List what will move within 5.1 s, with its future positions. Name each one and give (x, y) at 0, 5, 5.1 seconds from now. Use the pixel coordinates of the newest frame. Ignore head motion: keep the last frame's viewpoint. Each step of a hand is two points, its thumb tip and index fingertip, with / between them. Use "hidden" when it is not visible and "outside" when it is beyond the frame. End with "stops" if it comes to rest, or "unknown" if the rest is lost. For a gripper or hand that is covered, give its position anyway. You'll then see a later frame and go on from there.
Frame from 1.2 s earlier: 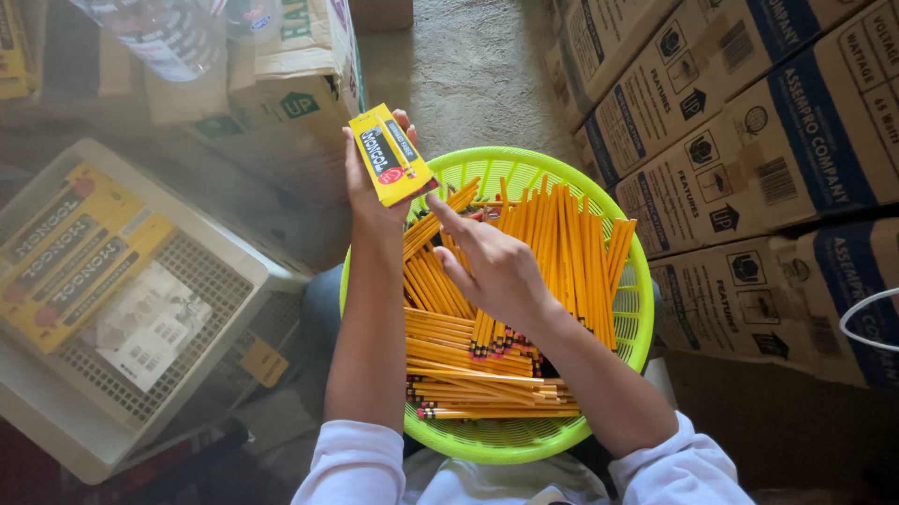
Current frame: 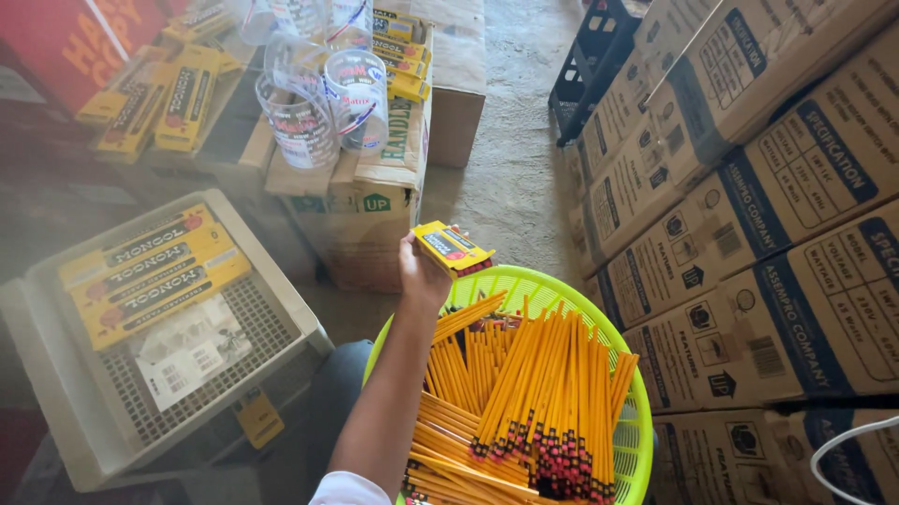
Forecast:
left hand: (412, 232)/(439, 222) (429, 227)/(464, 224) (430, 226)/(465, 223)

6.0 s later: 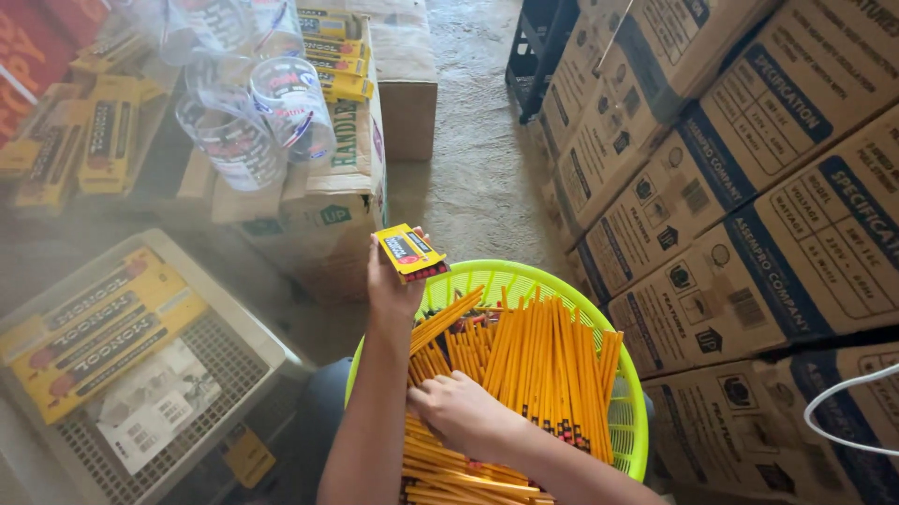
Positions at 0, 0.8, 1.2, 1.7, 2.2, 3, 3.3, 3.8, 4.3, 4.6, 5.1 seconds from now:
yellow pencil with pink eraser: hidden hidden hidden hidden hidden (424, 405) (414, 431) (426, 413) (499, 331) (501, 345) (495, 348)
right hand: (430, 429)/(416, 410) (466, 414)/(443, 401) (463, 428)/(457, 425) (449, 364)/(439, 331) (449, 361)/(443, 336) (443, 370)/(435, 355) (431, 428)/(419, 422) (449, 420)/(432, 404) (494, 338)/(514, 335) (520, 366)/(526, 358) (525, 377)/(559, 395)

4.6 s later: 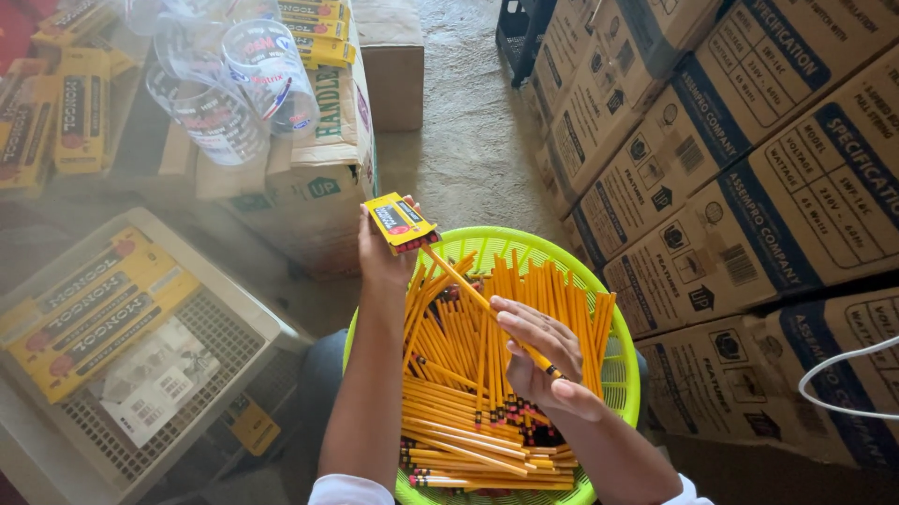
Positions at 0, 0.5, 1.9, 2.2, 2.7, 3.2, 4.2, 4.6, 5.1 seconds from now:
yellow pencil with pink eraser: hidden hidden hidden hidden (462, 386) (438, 394) (432, 406) (430, 405) (417, 385)
right hand: (513, 332)/(518, 323) (518, 343)/(552, 360) (454, 294)/(449, 259) (457, 293)/(461, 264) (437, 341)/(435, 319) (462, 321)/(451, 310) (443, 360)/(445, 349) (444, 400)/(439, 386) (417, 381)/(417, 376)

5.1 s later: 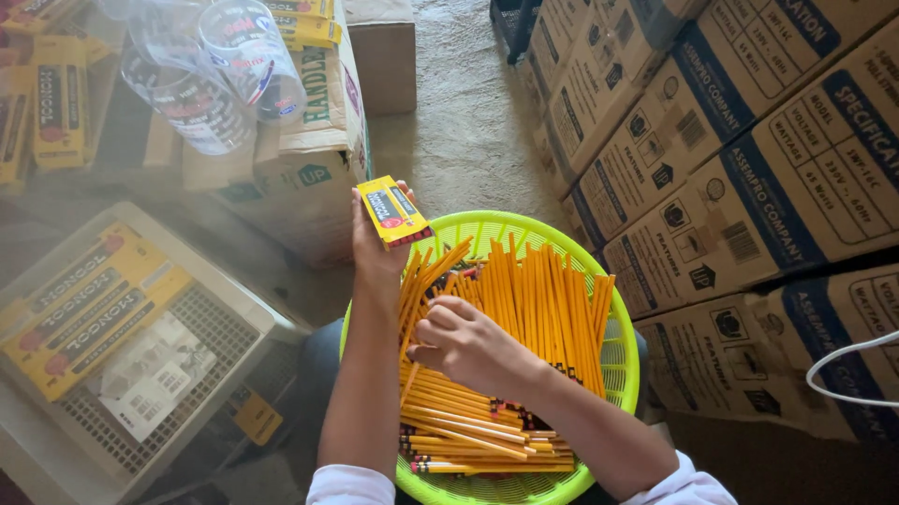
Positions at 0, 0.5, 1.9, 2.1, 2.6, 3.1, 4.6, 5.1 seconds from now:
yellow pencil with pink eraser: (414, 372) (492, 321) hidden hidden hidden hidden hidden hidden
yellow pencil with pink eraser: hidden hidden hidden hidden hidden hidden (450, 307) (482, 278)
right hand: (415, 367)/(415, 362) (475, 320)/(471, 306) (448, 290)/(463, 248) (444, 294)/(448, 259) (436, 302)/(440, 237) (426, 321)/(420, 300) (445, 312)/(439, 298) (473, 287)/(526, 272)

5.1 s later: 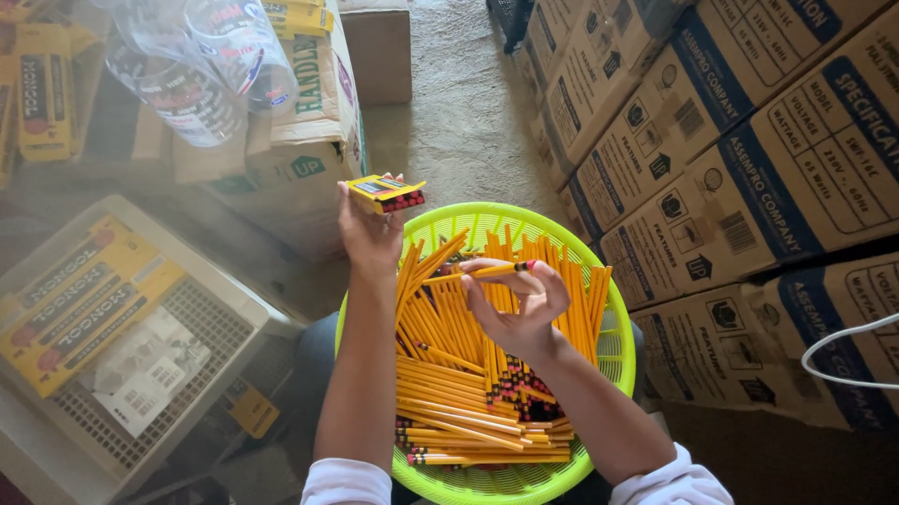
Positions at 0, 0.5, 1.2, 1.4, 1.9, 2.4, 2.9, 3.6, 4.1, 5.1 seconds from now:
yellow Mongol pencil box: (385, 192) (390, 196) (397, 202) (398, 202) (404, 202) (396, 201) (381, 195) (389, 196) stops
yellow pencil with pink eraser: (478, 274) (495, 276) (507, 277) (503, 285) hidden hidden hidden hidden hidden hidden
yellow pencil with pink eraser: hidden hidden hidden hidden hidden hidden hidden hidden (448, 337) (502, 249)
right hand: (469, 282)/(522, 267) (519, 291)/(568, 305) (530, 301)/(572, 314) (526, 312)/(568, 329) (472, 274)/(476, 277) (455, 273)/(475, 240) (437, 312)/(428, 301) (429, 373)/(437, 359) (433, 347)/(405, 328) (573, 282)/(603, 280)

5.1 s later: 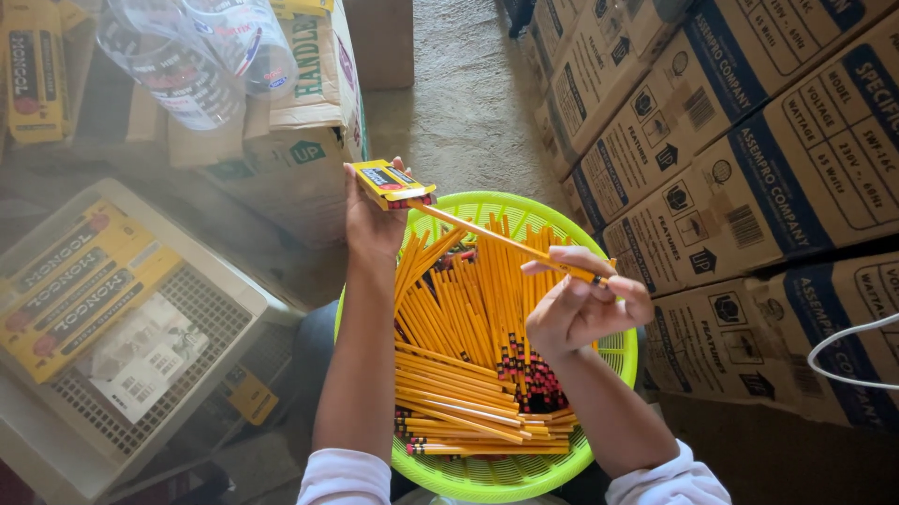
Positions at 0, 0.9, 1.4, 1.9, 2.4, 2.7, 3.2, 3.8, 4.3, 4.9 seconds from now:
yellow pencil with pink eraser: (510, 243) (457, 231) (447, 225) hidden hidden hidden hidden hidden hidden hidden
yellow pencil with pink eraser: hidden hidden hidden hidden hidden hidden (416, 327) (419, 298) (482, 279) (512, 240)
right hand: (582, 278)/(614, 277) (494, 271)/(512, 245) (450, 266)/(479, 215) (434, 285)/(425, 274) (417, 363)/(414, 345) (408, 361)/(411, 344) (438, 348)/(400, 315) (442, 284)/(428, 233) (519, 210)/(523, 186) (558, 255)/(594, 250)

